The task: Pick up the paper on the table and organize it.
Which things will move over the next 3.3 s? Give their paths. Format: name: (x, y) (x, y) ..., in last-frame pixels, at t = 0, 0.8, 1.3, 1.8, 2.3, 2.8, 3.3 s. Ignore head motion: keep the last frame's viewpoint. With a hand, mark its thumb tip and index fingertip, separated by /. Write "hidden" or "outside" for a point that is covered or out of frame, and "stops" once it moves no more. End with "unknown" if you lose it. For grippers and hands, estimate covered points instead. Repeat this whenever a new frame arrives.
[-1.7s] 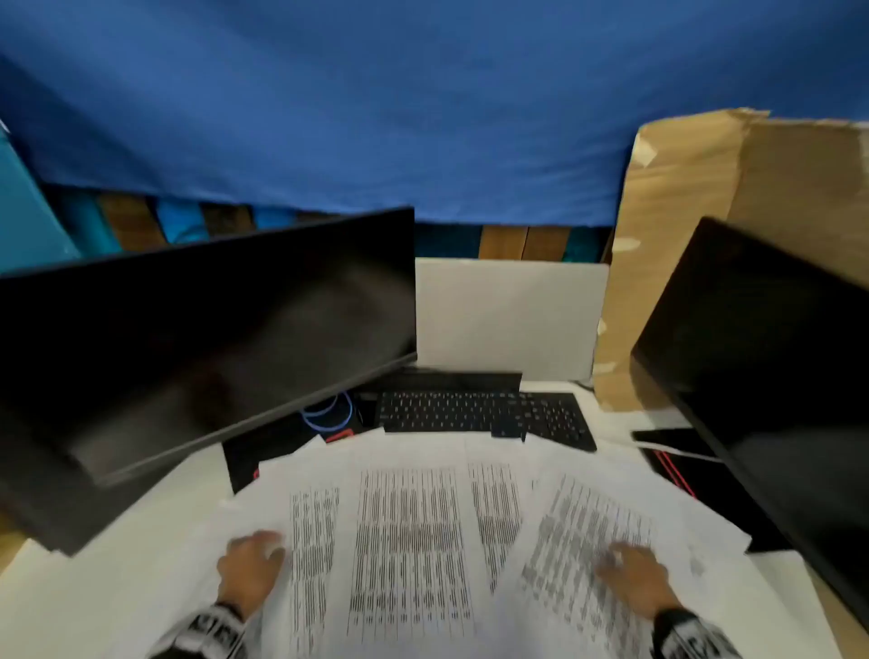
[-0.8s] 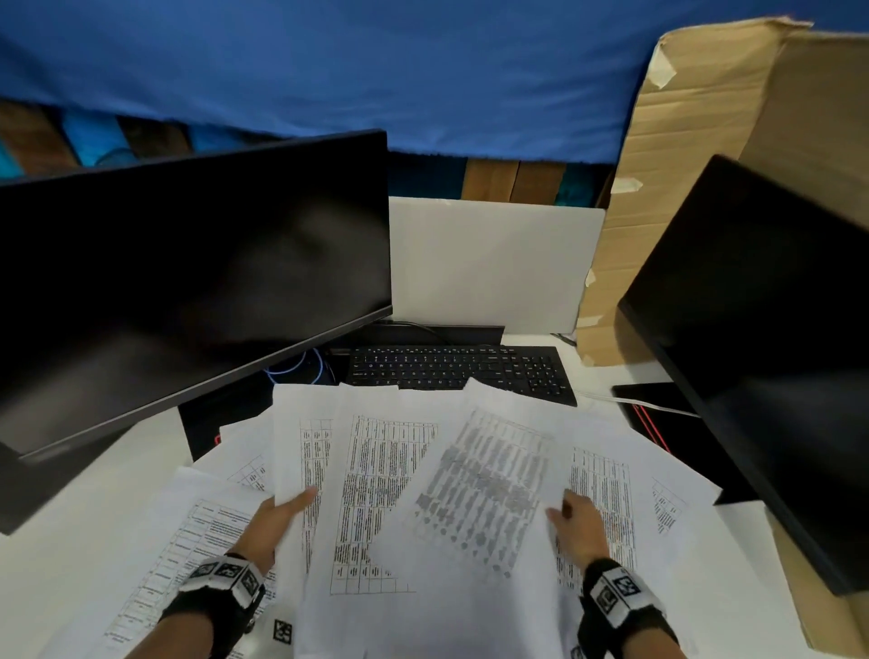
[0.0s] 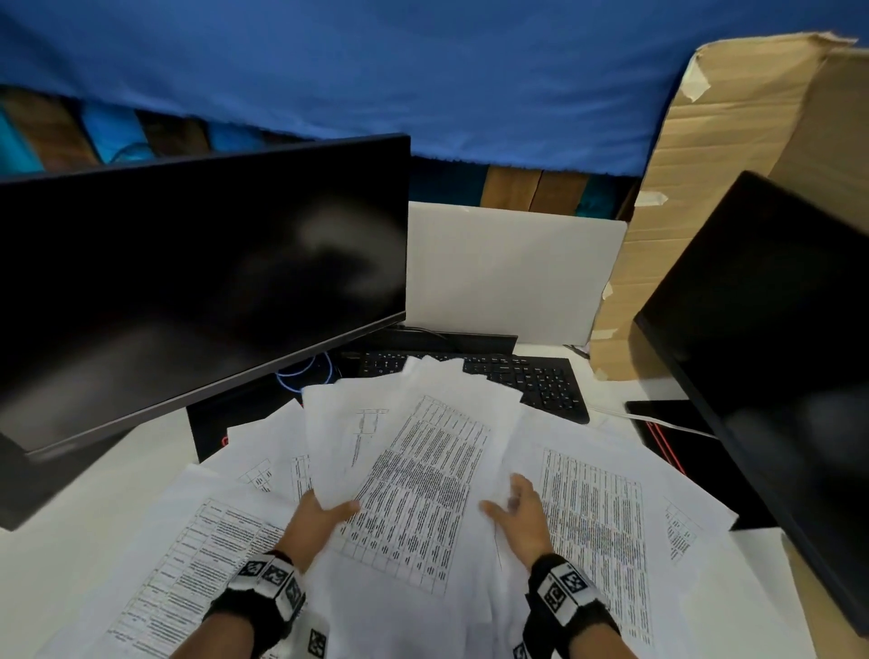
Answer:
stack of printed paper sheets: (414, 492) (413, 422) (400, 460) (405, 442) (382, 523) (375, 523) (370, 527)
left hand: (364, 500)/(348, 481) (379, 434)/(363, 385) (354, 477)/(353, 404) (379, 458)/(368, 448) (341, 533)/(337, 541) (339, 533)/(320, 529) (334, 524)/(324, 515)
right hand: (479, 501)/(509, 475) (468, 423)/(483, 395) (440, 454)/(454, 416) (467, 448)/(469, 424) (605, 558)/(680, 567) (617, 531)/(622, 529) (733, 450)/(719, 447)

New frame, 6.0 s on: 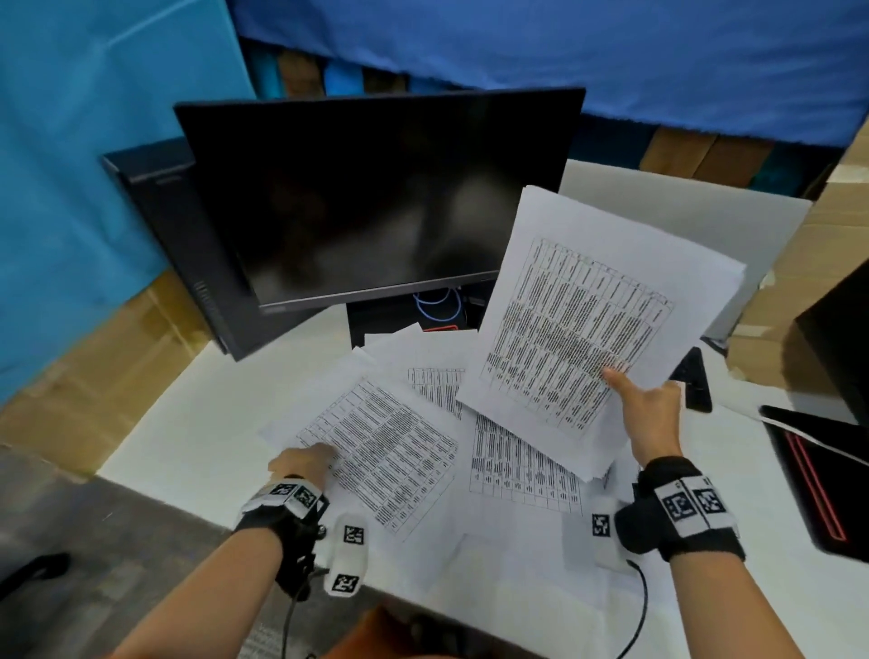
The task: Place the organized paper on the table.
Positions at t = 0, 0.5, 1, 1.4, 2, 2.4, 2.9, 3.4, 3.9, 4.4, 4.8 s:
stack of printed paper sheets: (581, 333) (615, 369) (627, 382) (622, 383) (636, 373) (643, 369) (547, 289) (563, 277) (552, 313) (530, 357) (541, 340)
right hand: (606, 366)/(634, 364) (643, 400)/(669, 403) (650, 405)/(683, 413) (651, 411)/(666, 405) (665, 405)/(685, 402) (680, 389)/(697, 389) (625, 328)/(608, 330) (618, 326)/(642, 304) (604, 326)/(632, 301) (582, 351)/(599, 326) (585, 351)/(603, 346)

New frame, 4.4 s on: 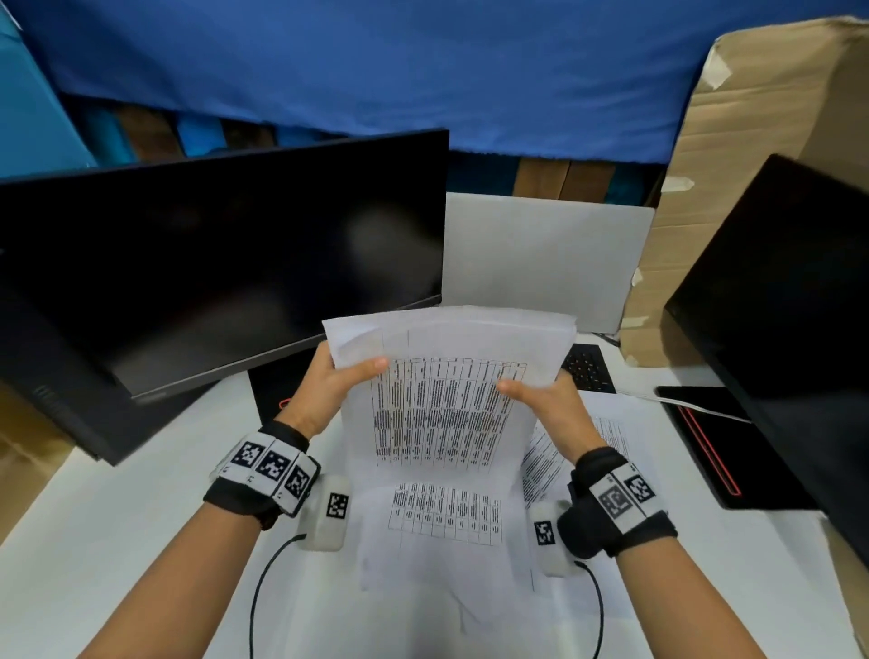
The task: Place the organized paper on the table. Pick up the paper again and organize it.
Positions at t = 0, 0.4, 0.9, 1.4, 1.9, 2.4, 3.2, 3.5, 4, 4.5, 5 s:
stack of printed paper sheets: (441, 405) (449, 383) (442, 389) (388, 403) (390, 408) (389, 403) (415, 377) (485, 366) (468, 393) (461, 396) (345, 417)
left hand: (395, 361)/(400, 331) (410, 404)/(407, 359) (404, 386)/(399, 365) (351, 392)/(347, 384) (351, 398)/(347, 386) (349, 394)/(346, 383) (393, 364)/(389, 348) (412, 323)/(432, 334) (438, 360)/(431, 331) (430, 401)/(420, 369) (306, 415)/(303, 420)
right hand: (491, 385)/(502, 357) (494, 383)/(510, 376) (514, 393)/(519, 373) (558, 474)/(626, 492) (540, 482)/(570, 484) (587, 465)/(585, 465) (683, 321)/(696, 303) (541, 384)/(548, 361) (516, 384)/(530, 353) (508, 387)/(509, 365) (537, 474)/(588, 452)

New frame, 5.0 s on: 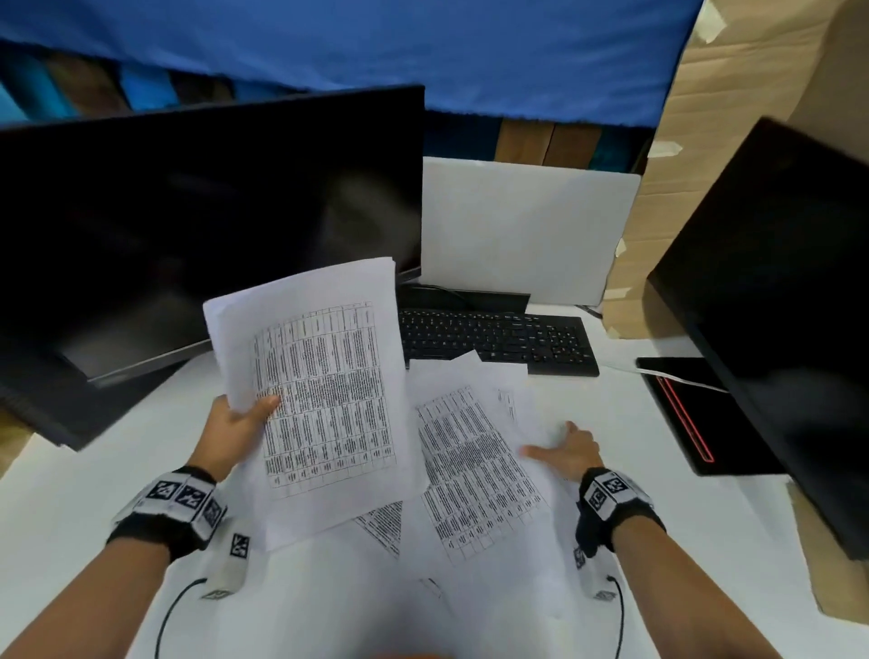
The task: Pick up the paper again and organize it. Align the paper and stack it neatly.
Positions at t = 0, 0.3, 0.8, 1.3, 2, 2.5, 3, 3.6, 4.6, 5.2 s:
stack of printed paper sheets: (320, 397) (328, 396) (311, 391) (319, 379) (352, 397) (300, 369) (406, 356) (455, 313) (463, 314) (455, 280)
left hand: (278, 396)/(275, 402) (284, 392)/(283, 392) (266, 391)/(263, 387) (273, 377)/(270, 369) (307, 386)/(308, 379) (257, 366)/(256, 365) (328, 357)/(327, 345) (330, 298)/(371, 302) (352, 335)/(368, 309) (390, 283)/(384, 247)
right hand: (518, 448)/(569, 425) (479, 469)/(525, 441) (522, 432)/(528, 426) (623, 343)/(634, 338) (516, 473)/(543, 448) (556, 433)/(590, 429) (532, 391)/(544, 378) (489, 383)/(506, 358) (510, 364)/(520, 347) (503, 309)/(526, 294)

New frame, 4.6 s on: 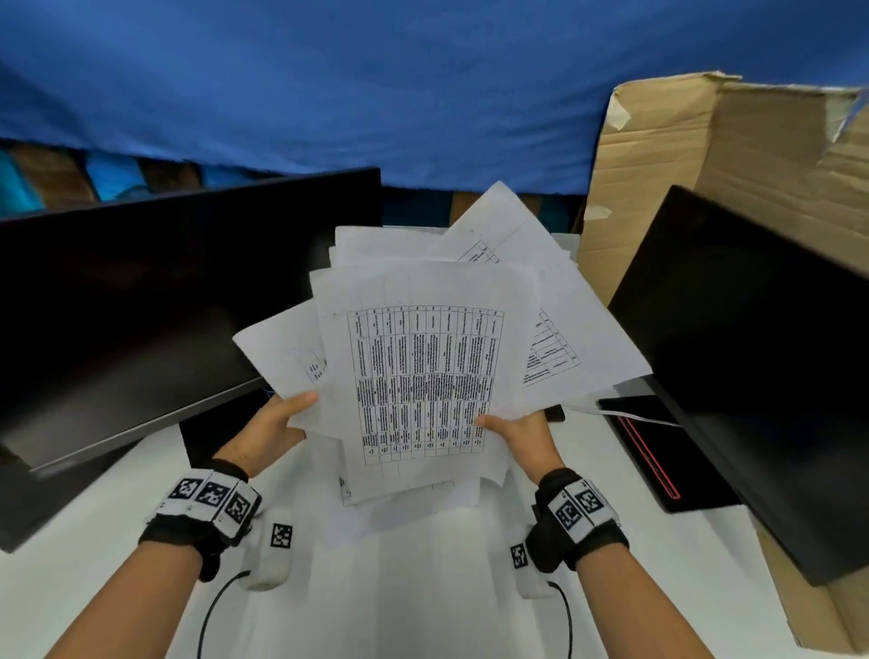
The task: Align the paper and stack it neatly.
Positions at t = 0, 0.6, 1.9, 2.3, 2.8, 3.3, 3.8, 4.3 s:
stack of printed paper sheets: (426, 374) (415, 344) (401, 419) (402, 420) (408, 422) (408, 426) (408, 443) (406, 453)
left hand: (317, 404)/(334, 374) (353, 350)/(346, 318) (358, 412)/(361, 369) (357, 377)/(354, 353) (336, 327)/(344, 318) (371, 400)/(367, 372) (365, 408)/(358, 375) (367, 442)/(360, 398)
right hand: (475, 418)/(484, 400) (462, 367)/(482, 353) (443, 399)/(454, 369) (450, 375)/(459, 358) (502, 330)/(484, 358) (454, 400)/(452, 379) (454, 410)/(463, 385) (442, 440)/(453, 407)

